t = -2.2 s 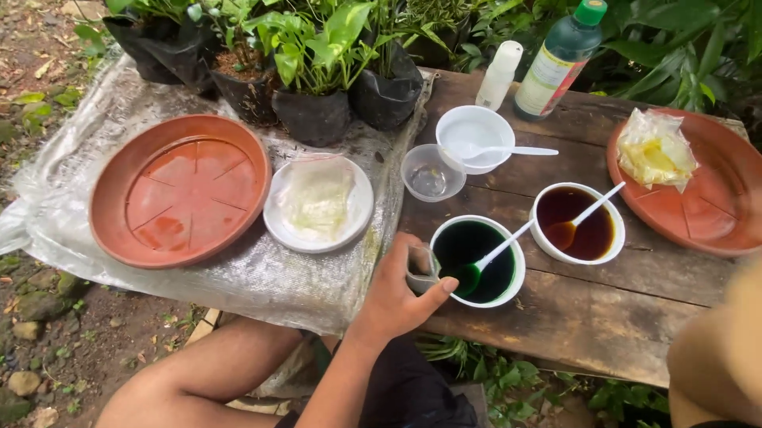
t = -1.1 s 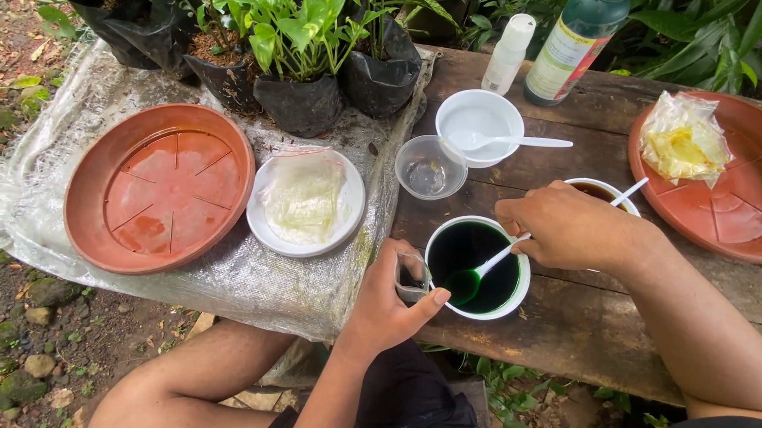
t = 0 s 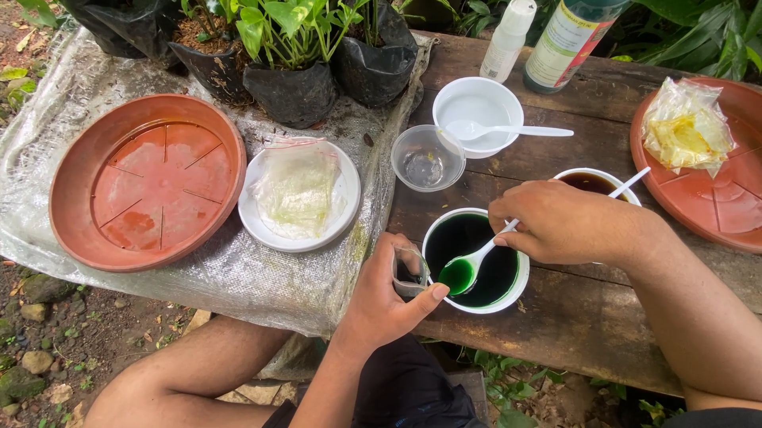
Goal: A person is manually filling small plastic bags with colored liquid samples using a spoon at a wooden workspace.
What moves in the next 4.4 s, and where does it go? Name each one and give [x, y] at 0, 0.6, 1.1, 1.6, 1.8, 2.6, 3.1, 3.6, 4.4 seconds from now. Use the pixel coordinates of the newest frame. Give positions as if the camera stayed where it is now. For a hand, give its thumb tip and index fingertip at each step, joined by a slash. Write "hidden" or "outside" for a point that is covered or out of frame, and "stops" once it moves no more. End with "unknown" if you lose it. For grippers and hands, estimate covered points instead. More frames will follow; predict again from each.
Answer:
green-stained white plastic spoon: [482, 252] [492, 242] [496, 238] [496, 230] [491, 218] [451, 234] [449, 236] [448, 245] [507, 221]
right hand: [497, 245]/[501, 240] [508, 232]/[518, 232] [516, 227]/[526, 229] [518, 217]/[528, 222] [521, 209]/[525, 205] [488, 232]/[489, 216] [486, 236]/[487, 219] [489, 242]/[492, 230] [530, 211]/[552, 214]

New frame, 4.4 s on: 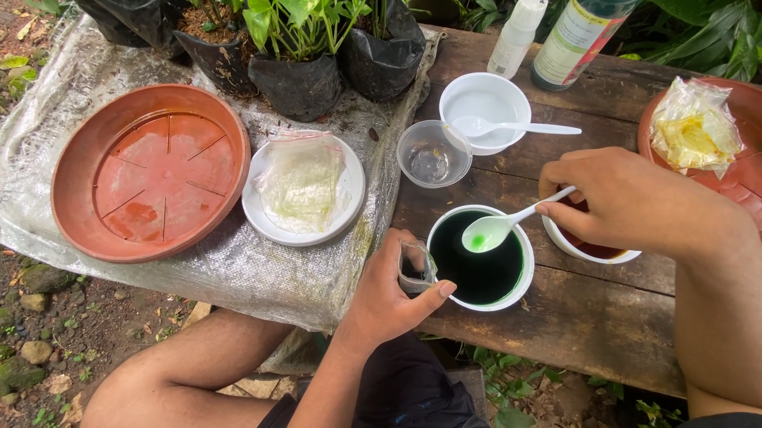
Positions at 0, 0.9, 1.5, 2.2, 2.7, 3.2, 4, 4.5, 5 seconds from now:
green-stained white plastic spoon: [514, 219] [502, 239] [506, 236] [496, 211] [465, 232] [459, 234] [469, 235] [516, 224] [502, 225]
right hand: [538, 209]/[559, 213] [519, 229]/[534, 230] [524, 228]/[539, 228] [529, 205]/[533, 204] [500, 231]/[501, 214] [491, 235]/[498, 217] [508, 235]/[510, 218] [544, 225]/[554, 223] [528, 228]/[537, 225]

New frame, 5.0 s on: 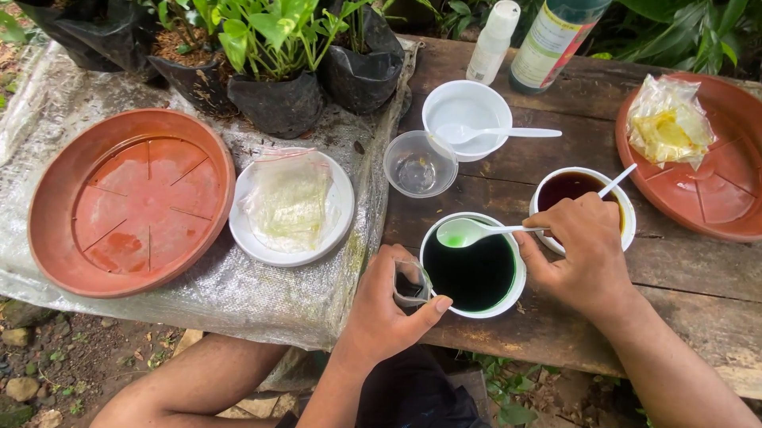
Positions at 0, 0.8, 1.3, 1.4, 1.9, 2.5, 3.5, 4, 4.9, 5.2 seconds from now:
green-stained white plastic spoon: [492, 231] [484, 243] [483, 253] [485, 252] [487, 248] [495, 243] [456, 269] [487, 227] [484, 233] [483, 234]
right hand: [517, 233]/[526, 229] [508, 243]/[517, 242] [508, 251]/[516, 250] [509, 248]/[519, 247] [513, 245]/[523, 245] [525, 239]/[538, 240] [490, 274]/[508, 270] [517, 228]/[529, 225] [508, 230]/[512, 229] [507, 230]/[508, 229]

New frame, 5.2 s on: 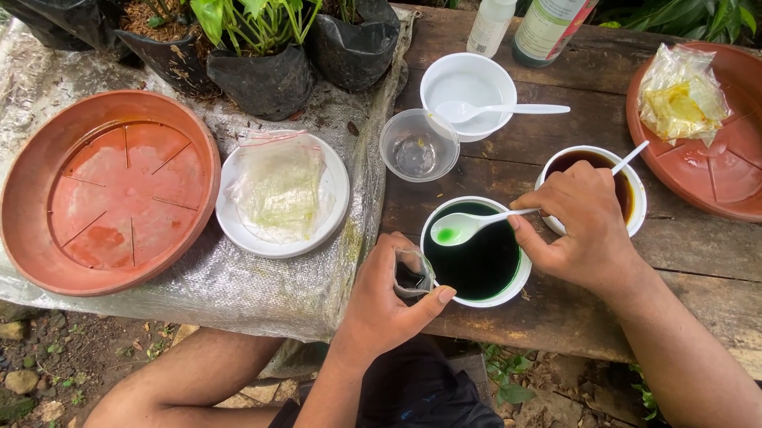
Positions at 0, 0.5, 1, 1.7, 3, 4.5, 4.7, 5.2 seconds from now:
green-stained white plastic spoon: [487, 220] [482, 226] [484, 240] [497, 243] [488, 229] [458, 273] stops
right hand: [513, 216]/[514, 214] [508, 222]/[508, 219] [505, 233]/[508, 230] [520, 234]/[522, 233] [517, 230]/[525, 217] [506, 272]/[511, 257] stops

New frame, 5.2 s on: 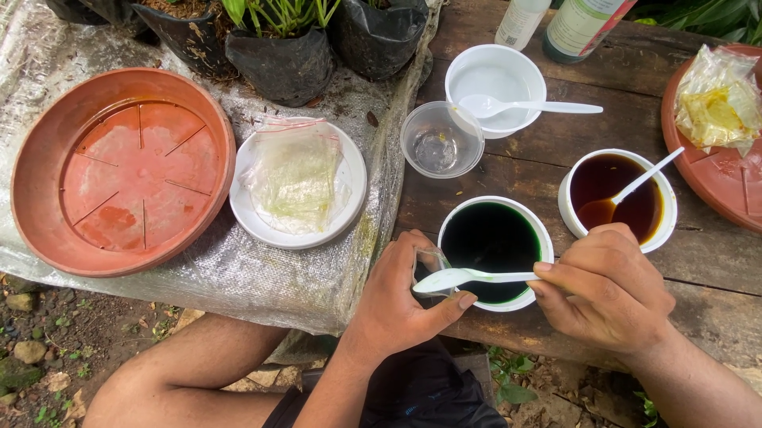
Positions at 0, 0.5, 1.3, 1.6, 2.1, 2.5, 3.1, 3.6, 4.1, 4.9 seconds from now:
small clear plastic bag: [430, 266] [423, 280] [404, 265] [408, 262] [412, 263] [414, 265] [416, 265] [416, 266] [417, 268] [415, 273]
green-stained white plastic spoon: [482, 276] [528, 233] [523, 231] [519, 231] [512, 222] [511, 221] [510, 224] [515, 228] [483, 237] [463, 260]
left hand: [471, 297]/[437, 266] [457, 293]/[431, 263] [442, 281]/[415, 245] [445, 279]/[418, 245] [449, 283]/[421, 246] [451, 285]/[424, 248] [452, 287]/[424, 249] [455, 288]/[426, 251] [455, 292]/[425, 255] [455, 296]/[423, 256]
right hand: [534, 278]/[541, 268] [571, 239]/[578, 229] [548, 225]/[564, 230] [540, 227]/[557, 230] [536, 222]/[547, 219] [535, 220]/[547, 218] [533, 222]/[546, 223] [543, 223]/[558, 220] [521, 240]/[531, 235] [501, 263]/[524, 255]

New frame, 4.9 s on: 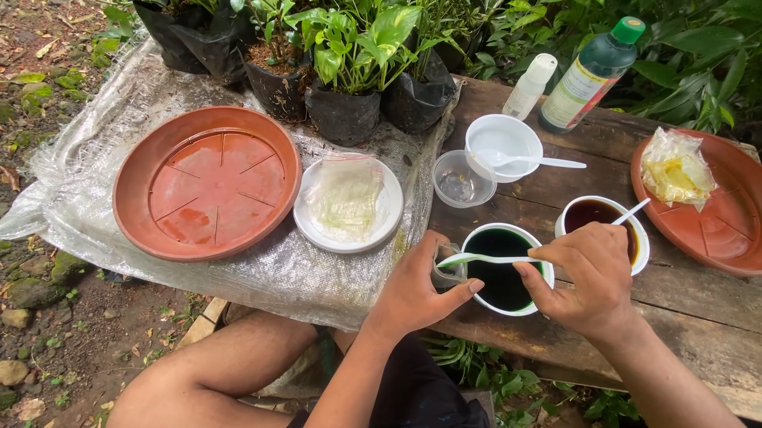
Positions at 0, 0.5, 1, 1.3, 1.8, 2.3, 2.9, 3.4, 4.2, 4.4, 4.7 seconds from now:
green-stained white plastic spoon: [487, 258] [520, 237] [524, 234] [521, 235] [512, 251] [512, 258] [517, 267] [532, 270] [502, 247] [493, 249] [492, 253]
right hand: [517, 259]/[534, 255] [541, 228]/[551, 234] [542, 230]/[553, 235] [538, 231]/[550, 237] [529, 243]/[541, 247] [528, 249]/[543, 252] [531, 255]/[546, 256] [546, 256]/[558, 258] [529, 248]/[531, 245] [525, 253]/[525, 246] [527, 261]/[533, 253]

